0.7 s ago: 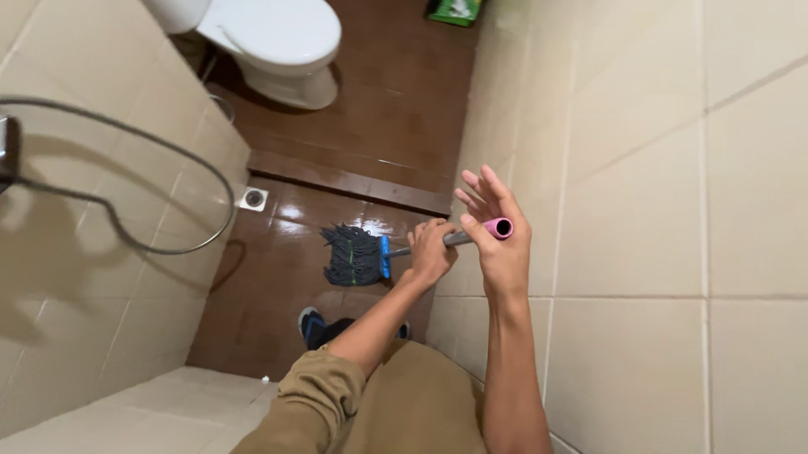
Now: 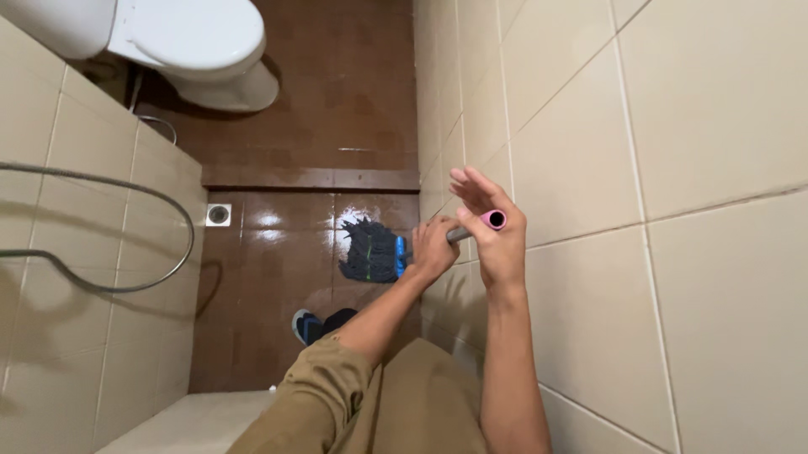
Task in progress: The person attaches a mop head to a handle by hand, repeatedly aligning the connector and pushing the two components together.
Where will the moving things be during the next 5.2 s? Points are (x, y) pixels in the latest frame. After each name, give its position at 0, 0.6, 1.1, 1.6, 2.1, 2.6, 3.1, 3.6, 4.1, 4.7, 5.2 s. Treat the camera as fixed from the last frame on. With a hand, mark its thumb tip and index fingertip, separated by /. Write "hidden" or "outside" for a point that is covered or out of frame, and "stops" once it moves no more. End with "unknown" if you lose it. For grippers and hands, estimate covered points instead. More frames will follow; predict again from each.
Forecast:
mop with gray pink-tipped handle and blue head: (414, 250) (332, 247) (253, 254) (185, 268) (166, 274) (212, 255) (262, 202) (299, 117) (340, 32) outside outside
left hand: (449, 241)/(463, 226) (380, 242)/(386, 225) (313, 245)/(317, 230) (251, 257)/(254, 242) (235, 258)/(229, 249) (254, 242)/(246, 235) (291, 201)/(287, 197) (297, 118)/(288, 96) (341, 26)/outside outside outside
right hand: (461, 211)/(467, 168) (377, 203)/(386, 167) (291, 210)/(294, 176) (209, 236)/(208, 206) (177, 261)/(175, 226) (213, 237)/(219, 221) (261, 174)/(259, 134) (280, 106)/(284, 87) outside outside outside

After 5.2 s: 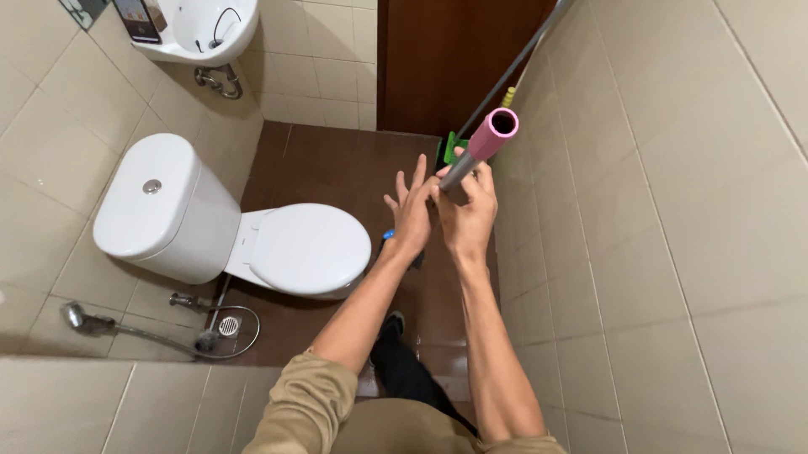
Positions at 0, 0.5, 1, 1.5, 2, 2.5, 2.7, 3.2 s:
mop with gray pink-tipped handle and blue head: (436, 193) (392, 94) (372, 122) (361, 131) (336, 117) (304, 148) (302, 154) (310, 160)
left hand: (437, 187)/(448, 184) (391, 99)/(399, 92) (377, 134)/(380, 121) (381, 144)/(365, 131) (365, 126)/(357, 111) (329, 164)/(328, 154) (330, 170)/(329, 163) (333, 171)/(329, 166)
right hand: (432, 189)/(442, 173) (387, 80)/(397, 66) (369, 114)/(376, 103) (358, 105)/(361, 96) (325, 88)/(331, 79) (294, 138)/(285, 125) (288, 154)/(278, 144) (284, 160)/(293, 145)

